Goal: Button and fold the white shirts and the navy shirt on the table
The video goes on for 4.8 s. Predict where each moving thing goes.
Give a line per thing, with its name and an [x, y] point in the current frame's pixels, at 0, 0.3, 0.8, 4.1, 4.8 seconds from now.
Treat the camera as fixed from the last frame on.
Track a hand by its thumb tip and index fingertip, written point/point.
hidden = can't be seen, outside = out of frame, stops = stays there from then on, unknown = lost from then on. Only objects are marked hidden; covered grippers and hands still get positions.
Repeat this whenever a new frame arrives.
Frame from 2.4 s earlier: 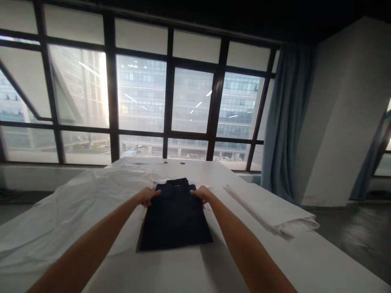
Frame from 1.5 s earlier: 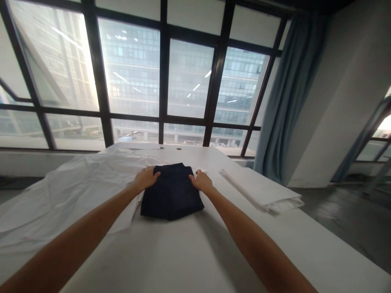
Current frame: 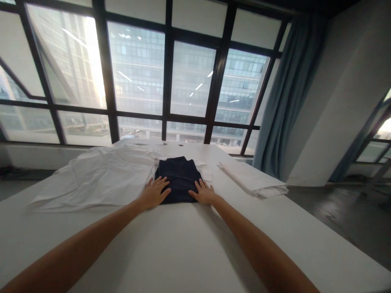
navy shirt: [178, 180] [183, 185] [184, 186] [260, 181] [260, 181]
white long-sleeved shirt: [116, 175] [116, 175] [116, 175] [160, 188] [167, 199]
left hand: [171, 190]/[170, 183] [174, 194]/[174, 189] [171, 192]/[171, 183] [217, 208]/[218, 209] [156, 205]/[154, 208]
right hand: [189, 190]/[196, 181] [200, 188]/[204, 181] [203, 187]/[206, 188] [235, 169]/[238, 164] [201, 198]/[200, 188]

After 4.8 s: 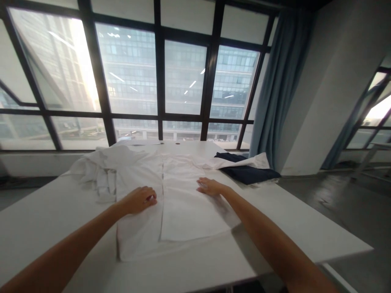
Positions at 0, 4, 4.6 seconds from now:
white long-sleeved shirt: [166, 194] [173, 192] [173, 203]
left hand: [156, 198]/[154, 201] [140, 171]/[141, 172] [152, 212]/[162, 203]
right hand: [198, 190]/[197, 181] [197, 175]/[199, 173] [193, 189]/[194, 179]

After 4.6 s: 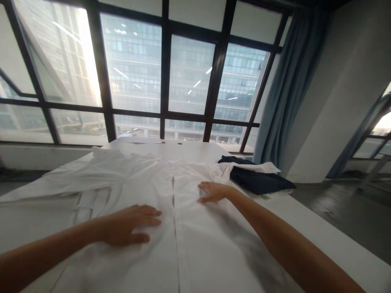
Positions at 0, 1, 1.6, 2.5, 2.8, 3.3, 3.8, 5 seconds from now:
white long-sleeved shirt: [174, 216] [176, 207] [175, 210] [176, 210] [176, 209] [176, 209] [176, 210] [176, 206]
left hand: [149, 229]/[162, 216] [173, 172]/[170, 176] [172, 174]/[170, 179] [172, 171]/[173, 177] [172, 172]/[172, 177] [172, 174]/[172, 179] [172, 175]/[172, 178] [170, 177]/[169, 177]
right hand: [197, 198]/[198, 186] [177, 170]/[178, 173] [174, 174]/[175, 177] [173, 174]/[169, 174] [171, 176]/[169, 174] [175, 173]/[174, 178] [175, 174]/[175, 179] [174, 181]/[176, 182]

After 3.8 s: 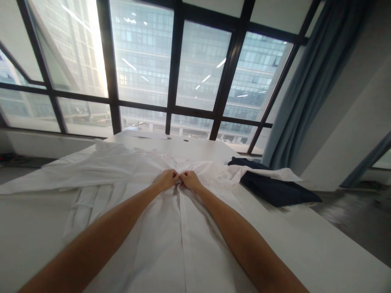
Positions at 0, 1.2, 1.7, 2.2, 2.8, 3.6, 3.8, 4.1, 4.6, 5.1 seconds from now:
left hand: [177, 177]/[177, 179] [175, 179]/[175, 178] [176, 190]/[176, 192] [185, 189]/[177, 193] [180, 184]/[178, 194] [181, 183]/[179, 193] [183, 184]/[178, 194] [180, 187]/[177, 196] [178, 189]/[177, 197] [177, 190]/[176, 196]
right hand: [181, 175]/[181, 181] [180, 184]/[182, 184] [179, 189]/[184, 189] [184, 189]/[184, 192] [185, 187]/[181, 190] [182, 187]/[182, 190] [182, 187]/[182, 190] [183, 187]/[182, 192] [182, 190]/[181, 192] [181, 189]/[182, 194]

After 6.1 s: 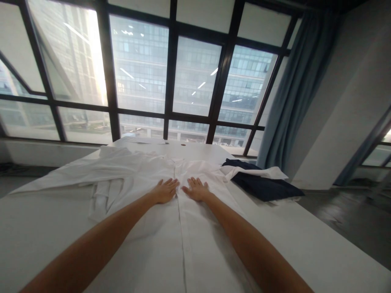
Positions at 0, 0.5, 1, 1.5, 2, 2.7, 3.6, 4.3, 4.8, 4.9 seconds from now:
white long-sleeved shirt: [180, 215] [177, 201] [177, 201] [178, 196] stops
left hand: [175, 190]/[180, 185] [171, 167]/[173, 165] [171, 169]/[172, 171] [176, 149]/[172, 160] [177, 155]/[171, 157] [169, 155]/[167, 155] [167, 158]/[165, 148] [163, 160]/[174, 160] [167, 159]/[174, 162] [166, 162]/[172, 165]
right hand: [182, 188]/[187, 178] [186, 162]/[187, 165] [181, 163]/[179, 161] [184, 169]/[182, 169] [177, 174]/[183, 178] [189, 162]/[190, 153] [194, 161]/[194, 156] [196, 159]/[194, 153] stops

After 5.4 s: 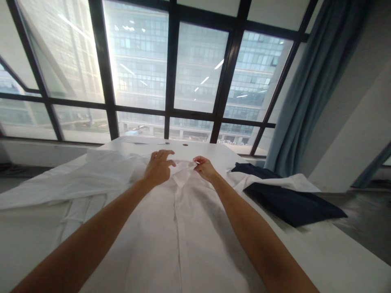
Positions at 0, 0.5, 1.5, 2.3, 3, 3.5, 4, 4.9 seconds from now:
white long-sleeved shirt: [177, 218] [177, 219] [176, 206] [177, 215] [177, 215] [181, 227] [176, 235] [164, 255]
left hand: [169, 169]/[175, 168] [183, 177]/[185, 179] [163, 159]/[164, 161] [154, 175]/[153, 168] [169, 175]/[168, 169] [186, 203]/[186, 191] [184, 202]/[185, 191] [107, 267]/[129, 217]
right hand: [193, 167]/[195, 161] [191, 169]/[185, 169] [186, 161]/[193, 155] unknown

